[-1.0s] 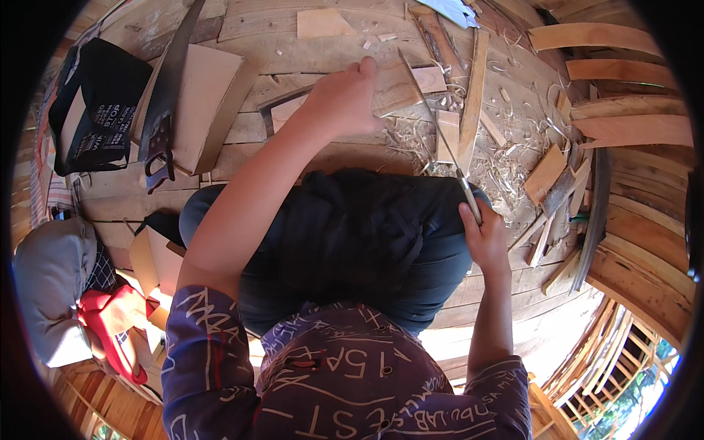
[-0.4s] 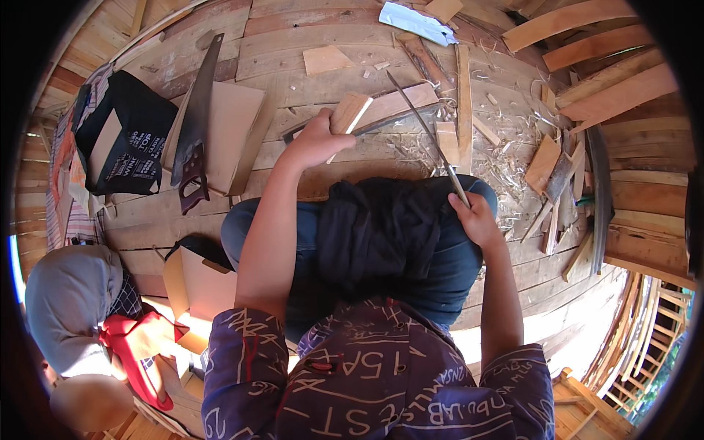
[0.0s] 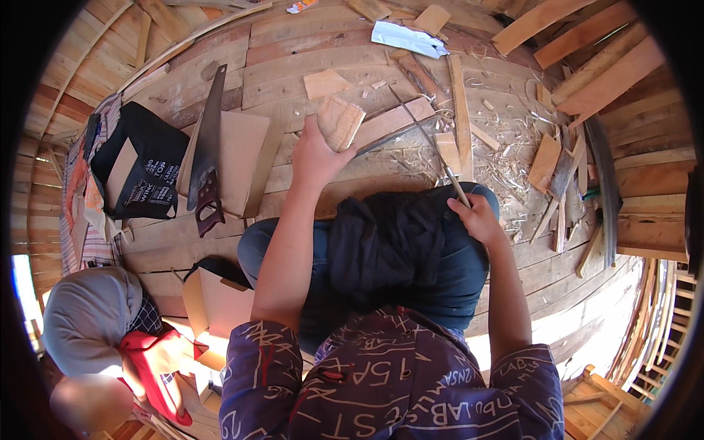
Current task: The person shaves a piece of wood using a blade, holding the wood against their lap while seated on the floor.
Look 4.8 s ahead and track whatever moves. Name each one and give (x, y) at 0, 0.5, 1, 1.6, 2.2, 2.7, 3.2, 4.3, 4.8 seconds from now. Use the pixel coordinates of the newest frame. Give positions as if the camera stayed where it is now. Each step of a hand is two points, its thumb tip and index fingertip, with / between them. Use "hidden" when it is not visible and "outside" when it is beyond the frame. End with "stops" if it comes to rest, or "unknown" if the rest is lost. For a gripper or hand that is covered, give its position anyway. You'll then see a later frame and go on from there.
small flat wood piece: (340, 122) (346, 134) (338, 201) (336, 256) (343, 266) (316, 294) (344, 275) (338, 274) (348, 287)
pruning saw with long wooden handle: (443, 163) (440, 160) (432, 175) (399, 212) (417, 218) (472, 206) (445, 201) (395, 228) (381, 259)
black cloth: (388, 244) (388, 244) (388, 244) (386, 259) (397, 257) (420, 285) (409, 265) (389, 250) (390, 250)
left hand: (354, 147)/(315, 117) (361, 157)/(326, 127) (348, 230)/(343, 194) (354, 270)/(345, 250) (364, 284)/(347, 259) (318, 316)/(329, 275) (370, 315)/(358, 266) (361, 298)/(335, 269) (369, 312)/(344, 282)
right hand: (449, 201)/(458, 213) (445, 197)/(453, 209) (430, 230)/(452, 223) (428, 255)/(432, 246) (427, 268)/(420, 254) (465, 278)/(456, 257) (446, 249)/(452, 239) (405, 271)/(421, 265) (405, 294)/(418, 279)

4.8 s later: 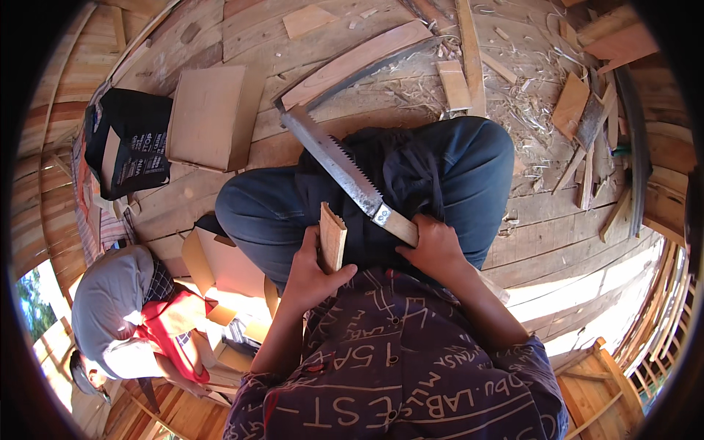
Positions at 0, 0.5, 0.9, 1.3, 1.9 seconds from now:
small flat wood piece: (331, 239) (319, 254) (287, 242) (336, 205) (314, 180)
pruning saw with long wooden handle: (372, 205) (386, 198) (392, 199) (410, 142) (461, 124)
left hand: (353, 268)/(328, 233) (338, 288)/(324, 250) (318, 272)/(285, 232) (356, 234)/(336, 197) (334, 207)/(324, 174)
right hand: (399, 245)/(415, 229) (408, 249)/(412, 235) (421, 241)/(432, 230) (419, 196)/(429, 194) (451, 168)/(460, 175)

